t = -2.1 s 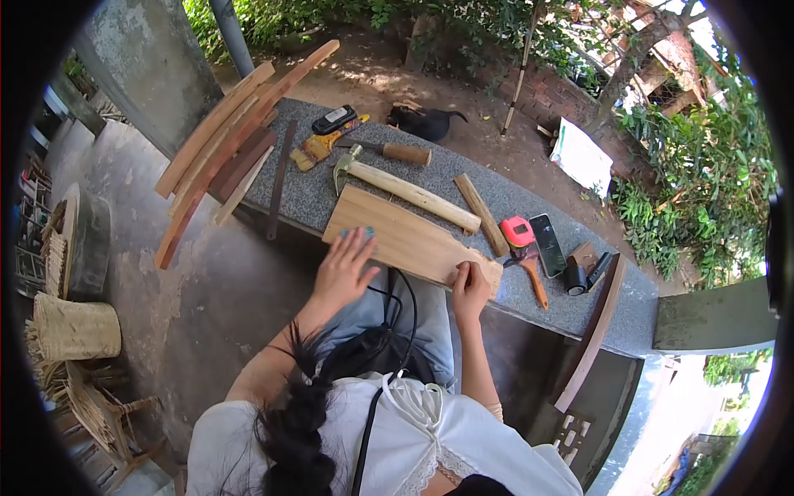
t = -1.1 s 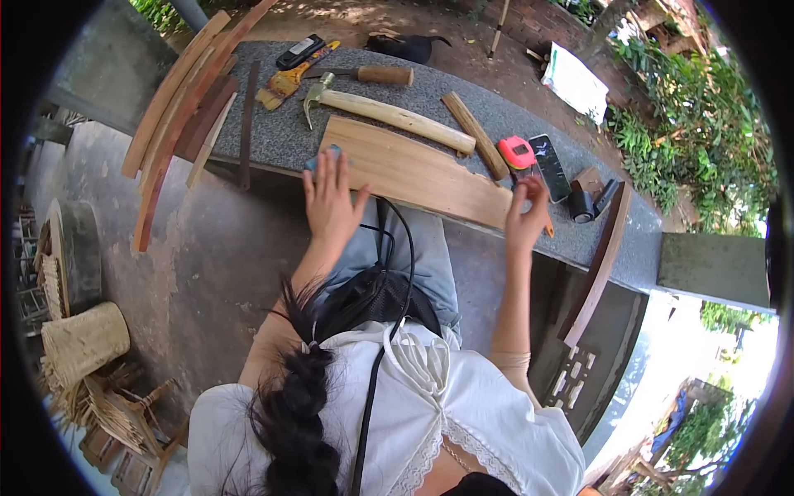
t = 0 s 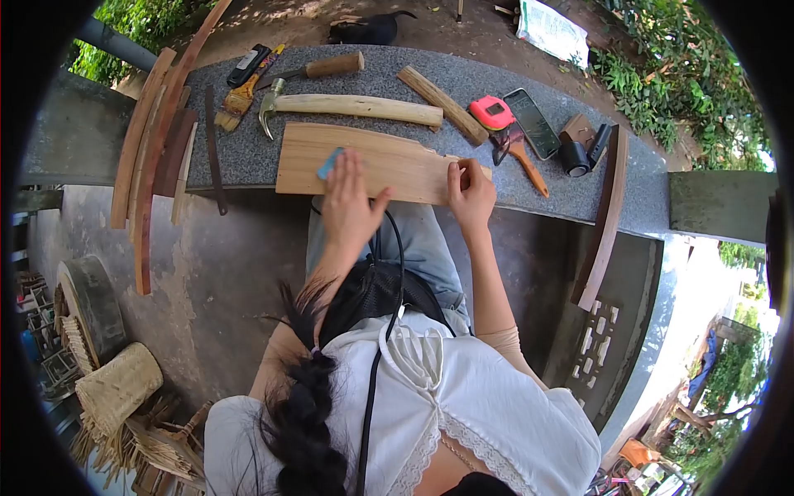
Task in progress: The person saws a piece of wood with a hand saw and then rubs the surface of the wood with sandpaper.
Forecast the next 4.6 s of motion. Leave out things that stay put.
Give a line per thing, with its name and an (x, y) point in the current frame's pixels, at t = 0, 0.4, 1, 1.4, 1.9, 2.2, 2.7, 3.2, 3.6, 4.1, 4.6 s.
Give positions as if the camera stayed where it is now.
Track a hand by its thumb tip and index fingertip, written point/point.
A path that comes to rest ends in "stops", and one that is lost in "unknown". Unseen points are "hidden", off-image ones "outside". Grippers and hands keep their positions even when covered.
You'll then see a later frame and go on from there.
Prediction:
small blue-grey piece of sandpaper: (334, 165) (320, 166) (362, 167) (304, 160) (326, 153) (356, 149) (334, 142) (312, 139) (332, 139) (313, 135) (313, 134)
left hand: (392, 188)/(355, 153) (341, 178)/(306, 156) (368, 178)/(369, 162) (314, 175)/(321, 153) (327, 166)/(334, 143) (363, 161)/(369, 142) (340, 149)/(347, 130) (319, 146)/(324, 126) (350, 151)/(358, 129) (328, 148)/(337, 127) (323, 148)/(330, 125)

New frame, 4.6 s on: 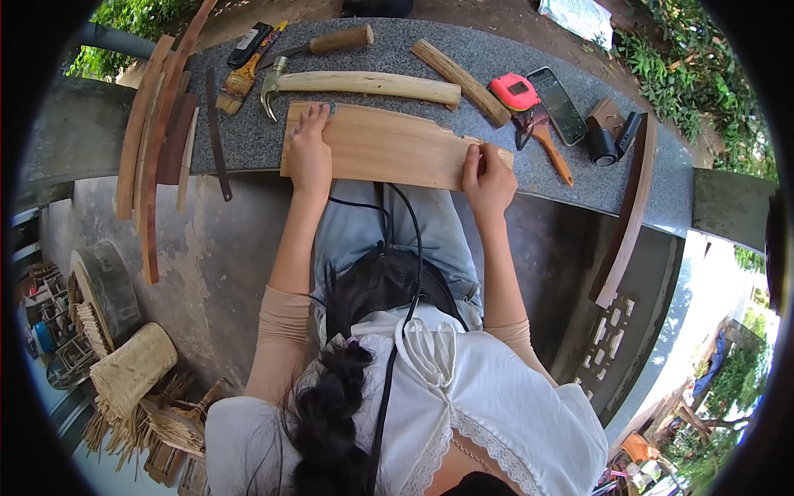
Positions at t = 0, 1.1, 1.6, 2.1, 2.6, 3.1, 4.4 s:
small blue-grey piece of sandpaper: (318, 114) (378, 125) (402, 132) (385, 127) (424, 145) (427, 150) (395, 145)
left hand: (329, 129)/(336, 104) (374, 138)/(385, 113) (395, 142)/(404, 117) (379, 135)/(390, 108) (411, 147)/(421, 125) (424, 159)/(440, 138) (391, 159)/(396, 139)

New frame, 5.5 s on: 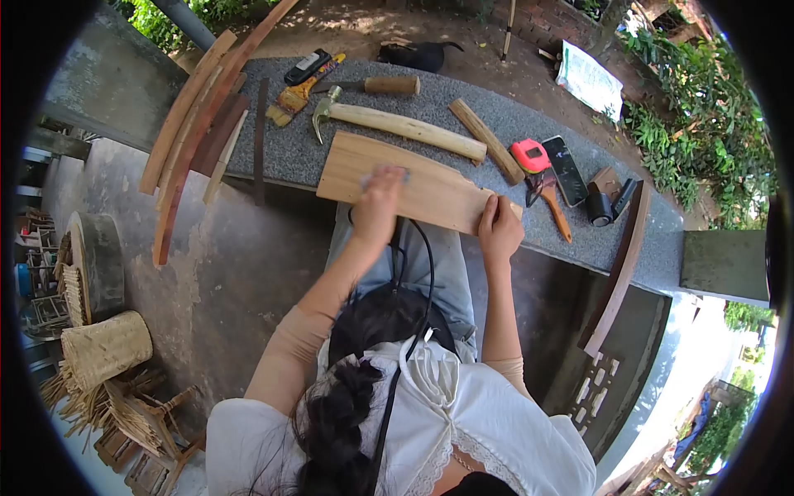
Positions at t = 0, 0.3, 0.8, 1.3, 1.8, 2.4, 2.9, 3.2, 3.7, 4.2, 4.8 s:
small blue-grey piece of sandpaper: (386, 177) (443, 209) (431, 205) (411, 211) (367, 198) (437, 219) (416, 213) (437, 211) (431, 211) (418, 204) (458, 209)
left hand: (397, 196)/(407, 175) (435, 214)/(446, 196) (422, 213)/(436, 193) (403, 221)/(418, 198) (370, 212)/(381, 189) (431, 227)/(450, 209) (375, 188)/(372, 162) (380, 191)/(376, 165) unknown
right hand: (493, 198)/(493, 207) (494, 197)/(494, 206) (492, 197)/(492, 207) (491, 197)/(491, 205) (490, 195)/(491, 206) (469, 216)/(474, 202) (407, 233)/(414, 205) (421, 228)/(442, 200) (412, 230)/(433, 199) (396, 227)/(420, 194) (434, 226)/(459, 199)

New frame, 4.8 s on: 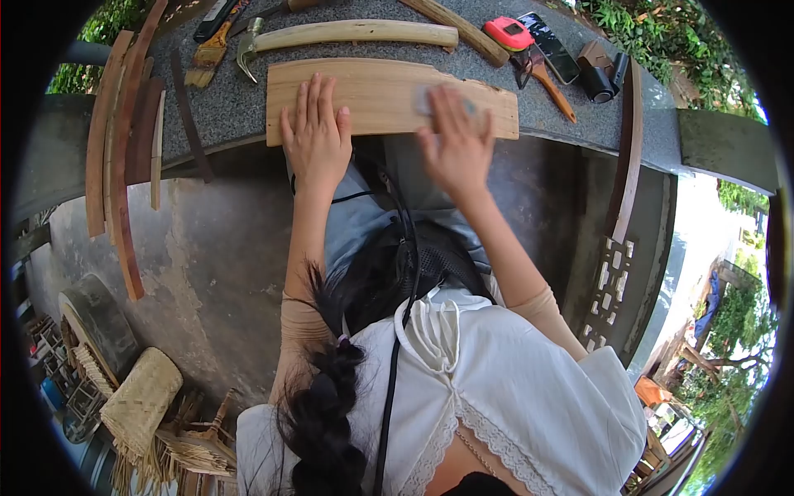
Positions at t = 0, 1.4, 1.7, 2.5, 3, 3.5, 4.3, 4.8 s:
small blue-grey piece of sandpaper: (445, 103) (441, 89) (395, 82) (398, 84) (329, 82) (274, 87) (404, 94) (363, 81)
wide light wooden board: (392, 99) hidden (383, 98) (353, 94) (346, 92) (349, 94) (342, 94) (356, 93)
right hand: (421, 129)/(442, 91) (415, 113)/(437, 76) (382, 110)/(396, 70) (399, 113)/(384, 74) (347, 110)/(325, 75) (297, 114)/(275, 81) (407, 124)/(391, 86) (376, 109)/(358, 75)

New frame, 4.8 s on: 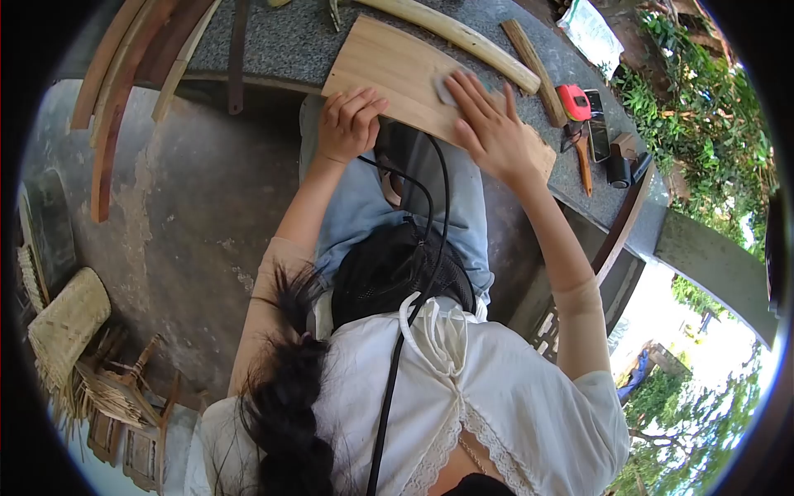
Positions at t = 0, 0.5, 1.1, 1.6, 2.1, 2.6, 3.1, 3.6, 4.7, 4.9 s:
small blue-grey piece of sandpaper: (453, 88) (401, 64) (413, 76) (436, 89) (383, 58) (366, 66) (404, 95) (456, 122) (471, 115) (362, 65)
wide light wooden board: (437, 94) (453, 105) (458, 107) (469, 114) (464, 110) stops
left hand: (375, 113)/(385, 102) (372, 112)/(381, 101) (366, 115)/(378, 103) (376, 116)/(381, 98) (420, 101)/(414, 65) (429, 113)/(414, 76) (446, 143)/(430, 104) (479, 174)/(473, 131) (482, 155)/(475, 114) (432, 108)/(409, 70)
right hand: (453, 121)/(450, 80) (394, 104)/(401, 58) (405, 112)/(411, 71) (415, 118)/(432, 76) (533, 145)/(531, 145) (529, 142)/(527, 148) (529, 141)/(526, 149) (534, 137)/(528, 145) stops

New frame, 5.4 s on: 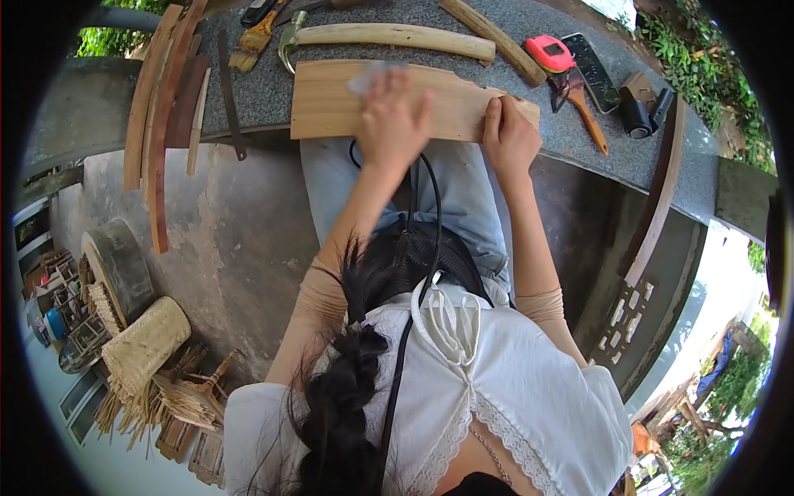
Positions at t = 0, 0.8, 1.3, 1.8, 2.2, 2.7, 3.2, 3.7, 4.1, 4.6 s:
small blue-grey piece of sandpaper: (378, 78) (315, 69) (327, 75) (365, 84) (312, 100) (314, 107) (333, 110) (323, 116) (485, 126) (509, 125)
left hand: (426, 97)/(403, 74) (366, 77)/(361, 59) (370, 90)/(361, 67) (399, 113)/(389, 84) (357, 120)/(345, 92) (354, 125)/(349, 99) (367, 139)/(364, 111) (369, 148)/(369, 118) (462, 144)/(468, 116) (364, 105)/(359, 78)
right hand: (493, 101)/(497, 113) (502, 103)/(497, 110) (501, 103)/(497, 110) (500, 103)/(497, 112) (501, 103)/(496, 111) (503, 105)/(496, 112) (503, 103)/(497, 110) (506, 105)/(498, 112) (508, 130)/(509, 107) (463, 149)/(485, 112)

